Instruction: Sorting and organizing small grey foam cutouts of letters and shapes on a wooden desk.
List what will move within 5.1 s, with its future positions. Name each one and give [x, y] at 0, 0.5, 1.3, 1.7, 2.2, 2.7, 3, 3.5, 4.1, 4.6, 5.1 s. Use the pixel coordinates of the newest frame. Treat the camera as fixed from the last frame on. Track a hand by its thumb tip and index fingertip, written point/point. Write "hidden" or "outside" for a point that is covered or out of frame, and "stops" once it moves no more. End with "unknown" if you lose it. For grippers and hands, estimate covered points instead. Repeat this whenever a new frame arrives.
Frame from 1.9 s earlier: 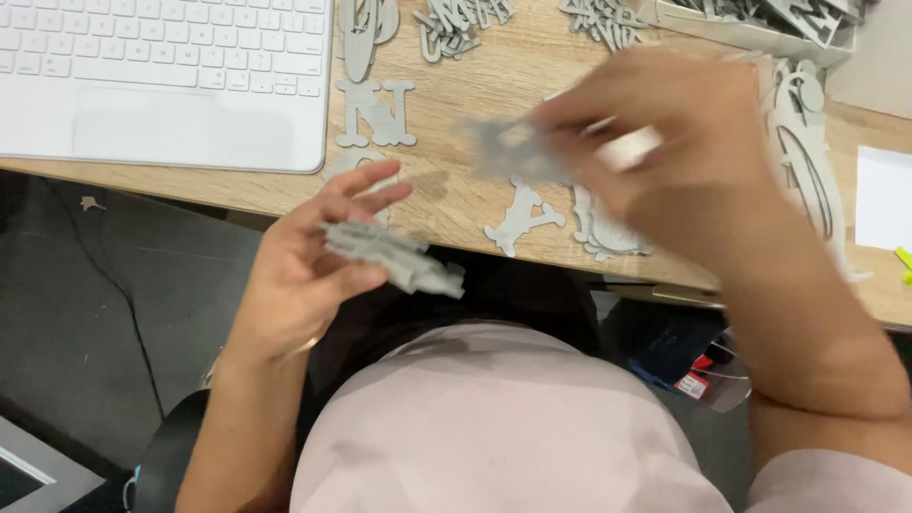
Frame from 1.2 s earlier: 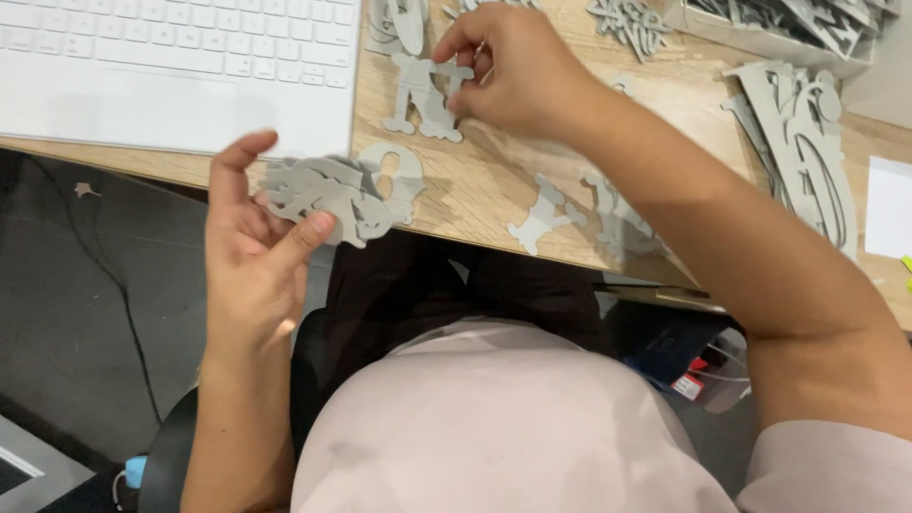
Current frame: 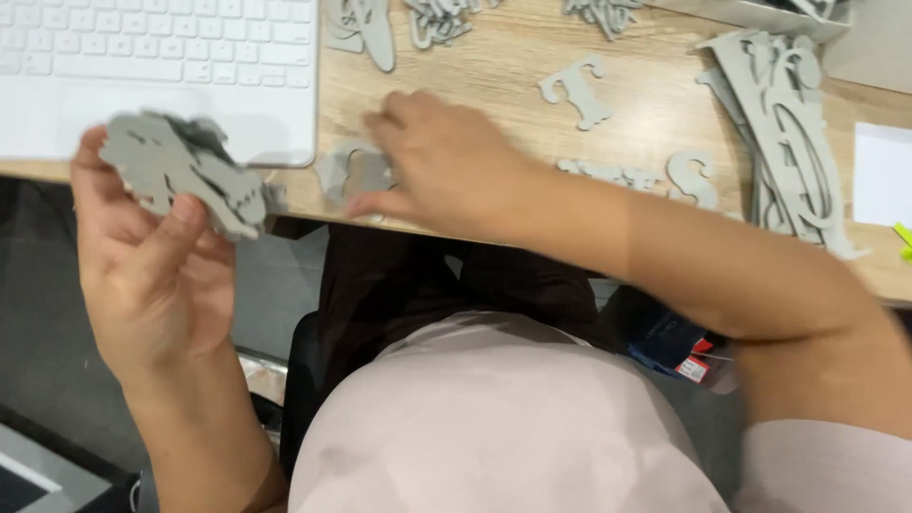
stack of ornate grey letters: [185, 171] [331, 146] [405, 131] [412, 136] [427, 148] [476, 163] [541, 147] [490, 150] [481, 163] [510, 170] [533, 166]
ornate grey letter Q: [353, 177] [404, 104] hidden hidden hidden hidden hidden hidden hidden hidden hidden
ornate grey letter T: [576, 91] [576, 91] [576, 91] [595, 77] [699, 173] [711, 131] [573, 80] [505, 83] [556, 86] [512, 121] hidden
ornate grey letter S: [691, 180] [691, 180] [691, 180] [691, 180] [691, 180] [709, 150] [580, 88] [516, 93] hidden hidden hidden
left hand: [192, 198]/[107, 134] [332, 177]/[291, 115] [398, 151]/[371, 93] [406, 153]/[383, 99] [424, 168]/[399, 110] [472, 186]/[463, 132] [536, 168]/[528, 111] [490, 169]/[474, 109] [482, 184]/[447, 90] [506, 190]/[484, 136] [527, 182]/[525, 126]
right hand: [343, 218]/[370, 127] [410, 71]/[380, 63] [612, 105]/[573, 57] [597, 125]/[588, 50] [698, 205]/[681, 145] [729, 128]/[727, 112] [587, 93]/[589, 77] [522, 94]/[522, 91] [583, 68]/[576, 70] [583, 132]/[539, 129] [638, 173]/[644, 169]

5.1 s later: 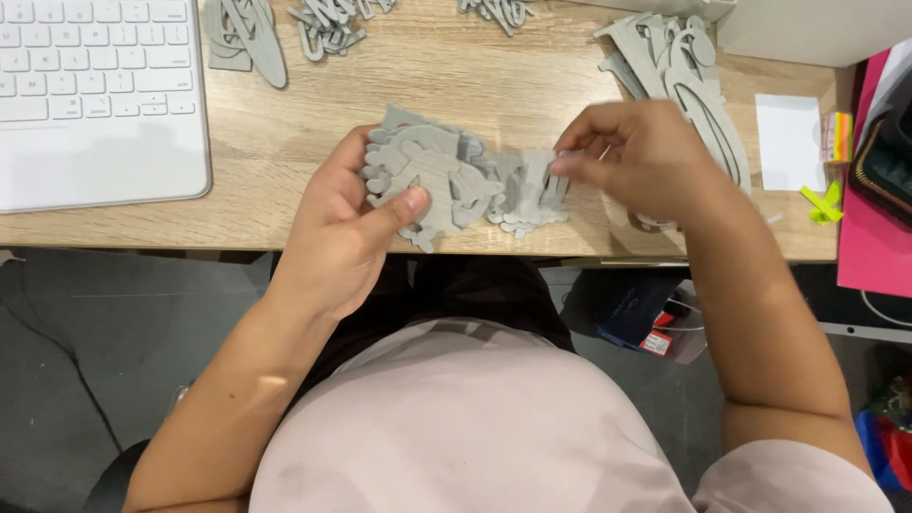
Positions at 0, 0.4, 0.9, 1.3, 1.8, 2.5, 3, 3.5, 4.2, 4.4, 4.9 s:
stack of ornate grey letters: [430, 174] [479, 167] [454, 161] [476, 171] [452, 163] [441, 162] [338, 158] [425, 195] [275, 176] [351, 178] [492, 150]
ornate grey letter U: [527, 182] [503, 144] hidden hidden hidden hidden hidden hidden hidden hidden hidden
ornate grey letter V: hidden [535, 201] [531, 186] [515, 153] hidden hidden hidden hidden hidden hidden hidden
ornate grey letter W: hidden hidden hidden [537, 200] [528, 146] [451, 106] [382, 115] hidden hidden hidden hidden
ornate grey letter X: hidden hidden hidden hidden hidden [536, 203] [525, 189] [450, 149] hidden hidden hidden
ornate grey letter Y: [434, 220] [434, 220] [434, 220] [434, 220] [434, 220] [434, 220] [434, 220] [471, 212] [514, 203] [519, 196] [528, 211]
left hand: [424, 191]/[417, 134] [463, 197]/[460, 144] [442, 183]/[431, 120] [454, 196]/[447, 136] [434, 178]/[423, 118] [419, 185]/[401, 131] [333, 178]/[301, 128] [410, 214]/[394, 155] [269, 195]/[252, 139] [349, 199]/[314, 150] [493, 171]/[441, 115]
right hand: [551, 167]/[558, 163] [540, 129]/[514, 125] [529, 193]/[536, 163] [534, 143]/[518, 120] [567, 148]/[570, 129] [507, 130]/[500, 125] [525, 230]/[533, 154] [479, 159]/[469, 149] [533, 205]/[515, 200] [565, 210]/[519, 201] [548, 267]/[545, 225]

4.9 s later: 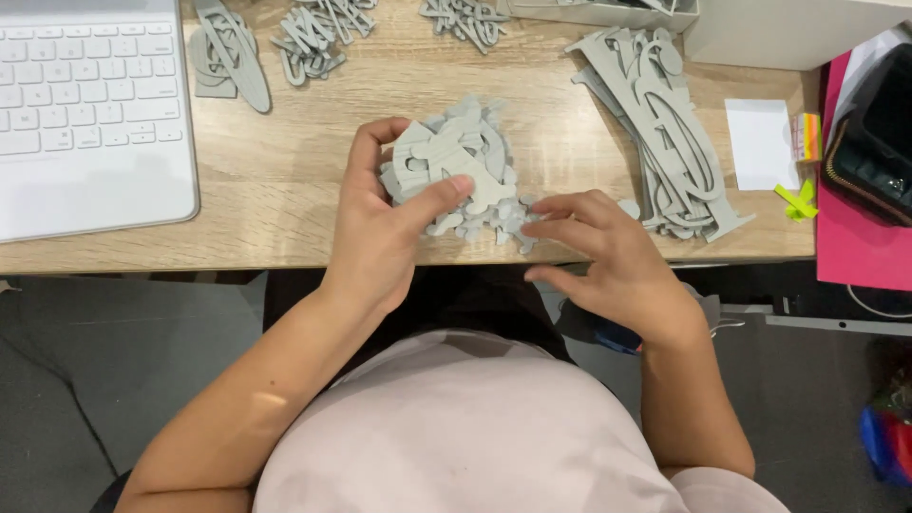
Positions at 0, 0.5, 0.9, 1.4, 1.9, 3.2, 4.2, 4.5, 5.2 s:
stack of ornate grey letters: [453, 165] [508, 194] [511, 207] [520, 211] [558, 148] [559, 107] stops
pile of large grey letters: [658, 131] [658, 131] [658, 131] [658, 131] [645, 107] [614, 117] stops
long oval grey letter O: [239, 57] [239, 57] [239, 57] [239, 57] [239, 57] [263, 150] [377, 137] [382, 143] [359, 131]
small stack of mixed grey cutouts: [214, 63] [214, 63] [214, 63] [214, 63] [214, 63] [248, 161] [253, 158] [224, 157] [266, 153]
left hand: [465, 184]/[414, 133] [523, 209]/[486, 167] [540, 229]/[496, 116] [536, 257]/[541, 190] [551, 199]/[580, 127] [337, 248]/[238, 159] [277, 201]/[239, 132] [185, 154]/[177, 143] [285, 194]/[260, 111]
right hand: [528, 275]/[521, 234] [577, 215]/[587, 204] [549, 291]/[562, 284] [574, 312]/[565, 300] [624, 176]/[636, 132] [325, 248]/[308, 190] [411, 167]/[388, 135] [391, 155]/[376, 125] [356, 160]/[342, 94]

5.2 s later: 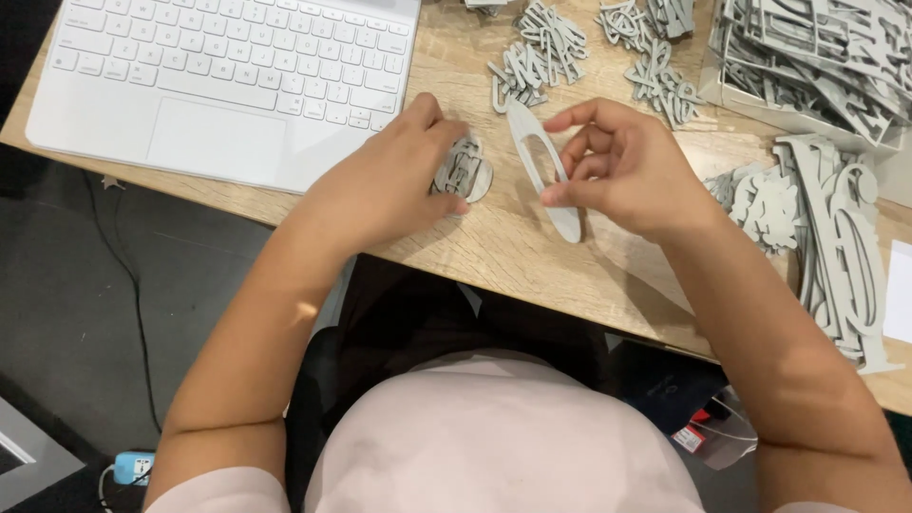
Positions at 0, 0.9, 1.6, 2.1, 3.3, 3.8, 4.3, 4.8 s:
long oval grey letter O: [543, 171] [486, 172] [450, 111] stops
small stack of mixed grey cutouts: [462, 170] [449, 146] stops
pile of small bold grey letters: [517, 77] [517, 77] [517, 77] [517, 77] [517, 77] [517, 77] [528, 157] [516, 137]
left hand: [463, 210]/[465, 130] [424, 175]/[426, 128] [458, 175]/[473, 158] [467, 165]/[463, 119] [469, 172]/[456, 152] [454, 164]/[455, 150] stops
right hand: [542, 200]/[547, 137] [486, 192]/[499, 126] [511, 64]/outside [479, 9]/outside [470, 21]/outside [498, 41]/[480, 26] [536, 206]/[511, 148] [531, 169]/[501, 131]

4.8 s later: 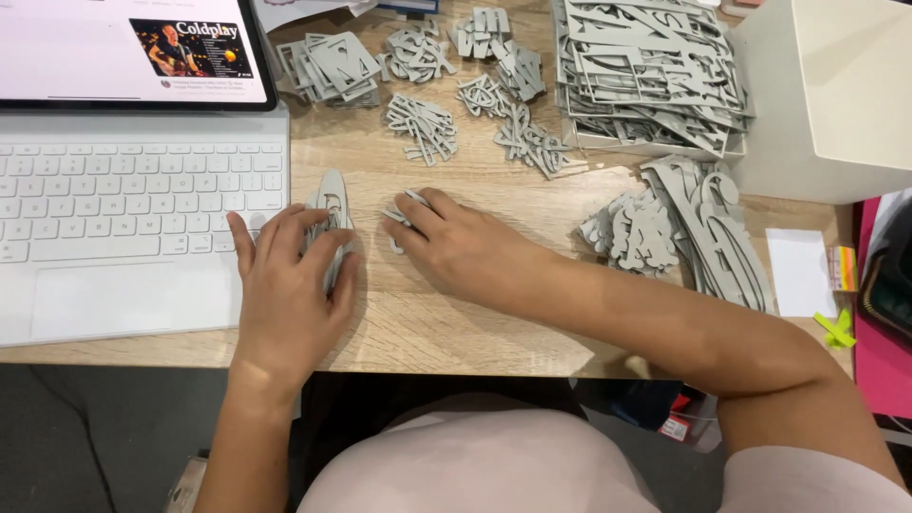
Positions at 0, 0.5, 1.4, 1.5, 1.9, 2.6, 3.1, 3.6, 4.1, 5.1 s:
pile of small rounded grey letters: [533, 143] [515, 133] [521, 201] stops
pile of tiny thin grey letters: [483, 97] [483, 97] [483, 97] [498, 94] [494, 136] [491, 121] [491, 121] [491, 121] [491, 121] [476, 117]
pile of narrow serif grey letters: [422, 127] [422, 127] [422, 127] [422, 127] [422, 127] [422, 127] [422, 127] [422, 127] [431, 126] [417, 148]
left hand: [351, 257]/[351, 241] [353, 256]/[350, 240] [443, 155]/[460, 154] [441, 123]/[488, 116] [479, 142]/[508, 128] [469, 211]/[512, 196] [470, 186]/[482, 179] [455, 215]/[508, 195] [362, 140]/[424, 114] [378, 151]/[390, 143]
right hand: [427, 243]/[388, 217] [473, 193]/[494, 134] [581, 221]/[525, 197] [595, 231]/[536, 200] [614, 223]/[563, 187] [554, 212]/[547, 202] [547, 275]/[549, 283] [530, 215]/[525, 198] [552, 208]/[551, 179] [492, 141]/[465, 123]

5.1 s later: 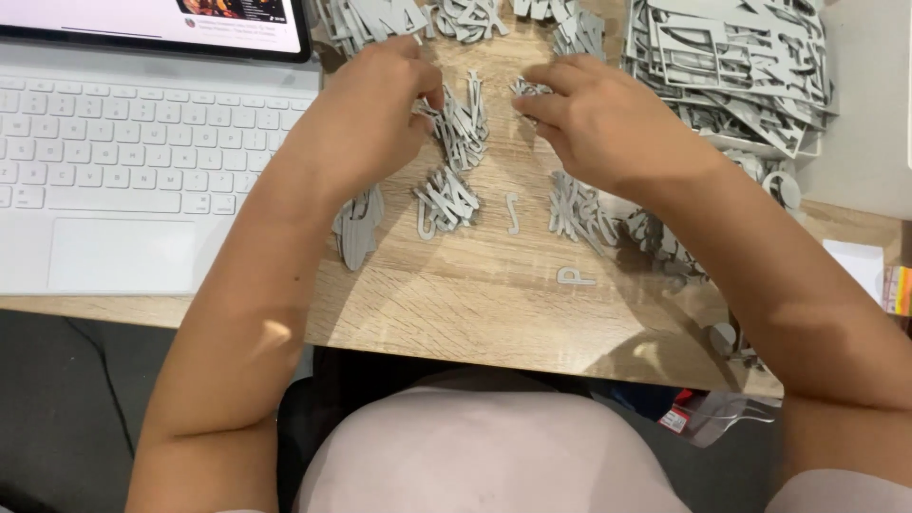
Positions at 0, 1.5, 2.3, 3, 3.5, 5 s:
pile of small bold grey letters: [446, 202] [432, 188] [425, 149] stops
pile of tiny thin grey letters: [530, 94] hidden [568, 112] stops
pile of narrow serif grey letters: [460, 123] [464, 116] [492, 273] stops
narrow serif grey letter: hidden hidden hidden hidden [457, 277] [548, 304]
left hand: [419, 122]/[432, 115] [424, 214]/[458, 191] [421, 164]/[442, 122] [486, 295]/[486, 257] [453, 272]/[453, 260] [513, 274]/[482, 223]
right hand: [543, 122]/[515, 99] [531, 138]/[447, 102] [564, 295]/[564, 277] [524, 255]/[506, 234] [505, 243]/[503, 252] [561, 273]/[562, 263]

